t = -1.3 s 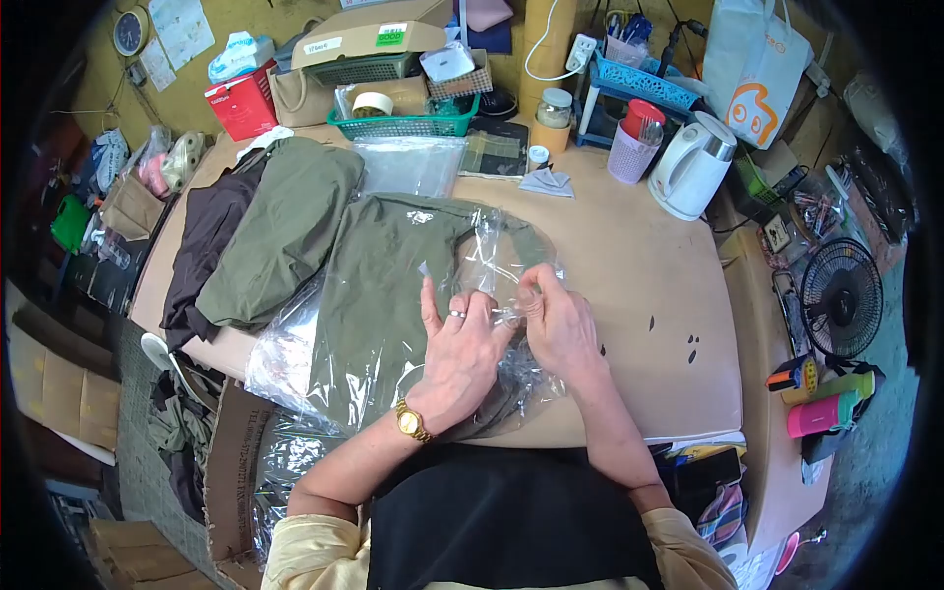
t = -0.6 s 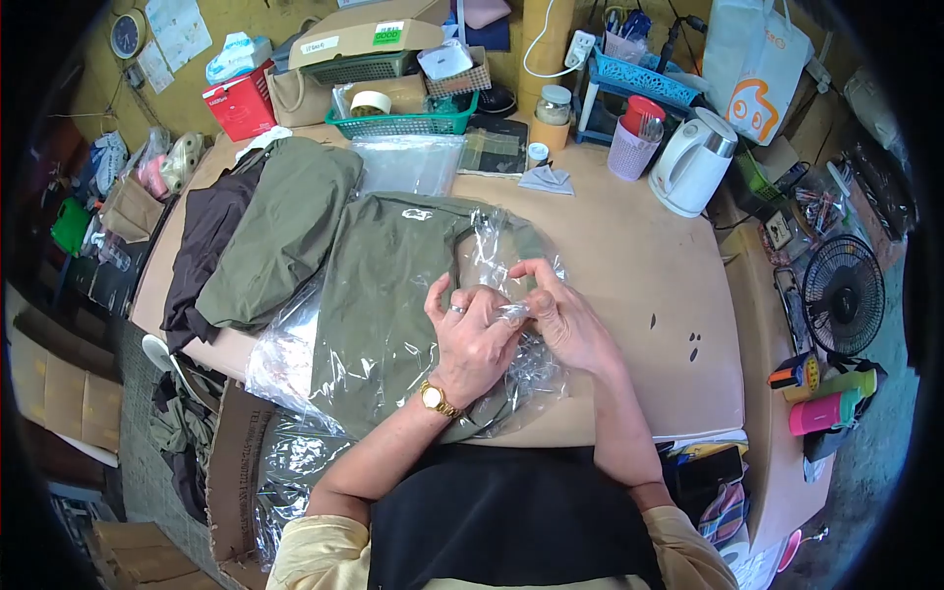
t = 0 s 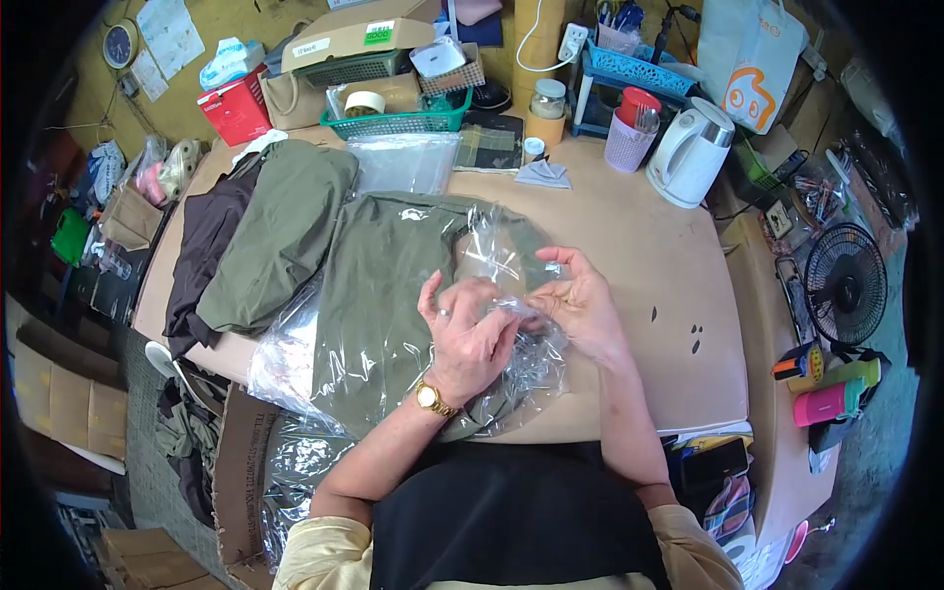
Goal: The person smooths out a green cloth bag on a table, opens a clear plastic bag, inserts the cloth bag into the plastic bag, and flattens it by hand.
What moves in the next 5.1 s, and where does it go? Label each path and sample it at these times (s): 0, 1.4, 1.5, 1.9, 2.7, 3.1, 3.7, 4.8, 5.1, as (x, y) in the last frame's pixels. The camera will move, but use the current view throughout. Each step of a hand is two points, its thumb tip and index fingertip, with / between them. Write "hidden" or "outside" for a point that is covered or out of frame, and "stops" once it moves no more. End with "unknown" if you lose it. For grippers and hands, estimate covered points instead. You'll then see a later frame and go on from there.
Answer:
clear plastic bag: (450, 316) (439, 313) (441, 312) (443, 312) (440, 314) (443, 314) (475, 311) (497, 312) (499, 312)
left hand: (513, 318)/(511, 315) (506, 320)/(509, 309) (504, 317)/(509, 308) (514, 319)/(514, 305) (513, 332)/(508, 314) (529, 337)/(537, 321) (450, 335)/(436, 295) (447, 345)/(422, 303) (450, 346)/(426, 303)
right hand: (534, 288)/(542, 252) (521, 309)/(512, 301) (529, 316)/(522, 302) (527, 318)/(531, 314) (534, 326)/(532, 324) (542, 318)/(538, 327) (639, 287)/(637, 287) (695, 323)/(703, 317) (639, 262)/(646, 259)

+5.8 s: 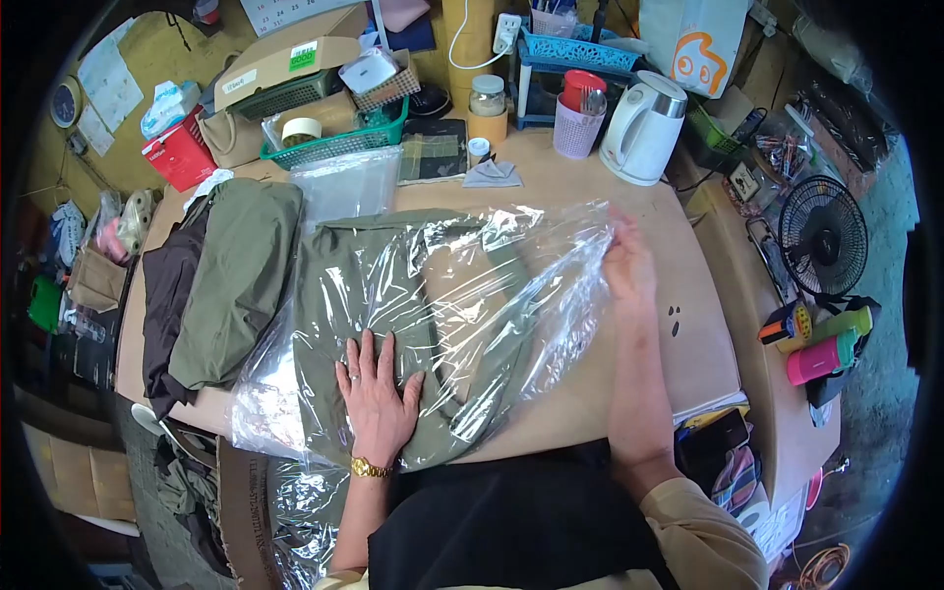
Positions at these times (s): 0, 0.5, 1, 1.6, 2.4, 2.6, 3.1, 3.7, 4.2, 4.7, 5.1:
clear plastic bag: (450, 324) (458, 327) (454, 326) (462, 227) (464, 333) (457, 329) (422, 343) (390, 355) (413, 351) stops
olive green cloth bag: (386, 327) (386, 327) (386, 327) (533, 214) (526, 335) (525, 329) (521, 318) (502, 329) stops
left hand: (417, 372)/(387, 332) (416, 371)/(384, 332) (465, 380)/(421, 319) (288, 133)/(301, 102) (373, 312)/(360, 278) (352, 293)/(331, 270) (263, 293)/(256, 298) (243, 303)/(251, 326) (241, 377)/(244, 402) (279, 280)/(278, 294) (258, 305)/(261, 338)
right hand: (623, 221)/(623, 210) (655, 252)/(666, 247) (656, 286)/(650, 280) (694, 267)/(666, 212) (548, 188)/(554, 183) (502, 232)/(513, 213) (507, 223)/(514, 205) (515, 269)/(519, 228) (515, 268)/(523, 227) (513, 270)/(519, 228) (508, 272)/(514, 228)

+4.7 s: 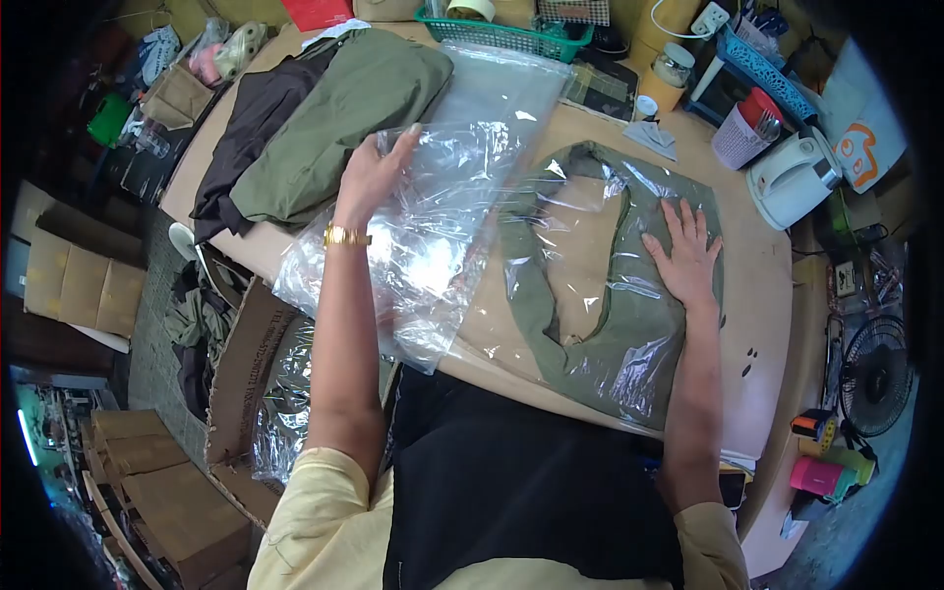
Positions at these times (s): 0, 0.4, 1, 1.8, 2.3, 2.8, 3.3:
clear plastic bag: (531, 265) (539, 264) (549, 271) (537, 271) (305, 353) (306, 408) (284, 397)
olive green cloth bag: (628, 286) (628, 286) (628, 286) (624, 290) (324, 338) (313, 385) (301, 382)
left hand: (414, 134)/(399, 150) (378, 151)/(362, 188) (403, 207)/(377, 234) (392, 222)/(376, 240) (257, 425)/(269, 434) (258, 459)/(239, 477) (309, 215)/(291, 166)
right hand: (647, 236)/(667, 201) (642, 236)/(664, 199) (601, 328)/(612, 296) (703, 328)/(727, 310) (356, 326)/(336, 321) (307, 376)/(292, 368) (652, 180)/(653, 163)

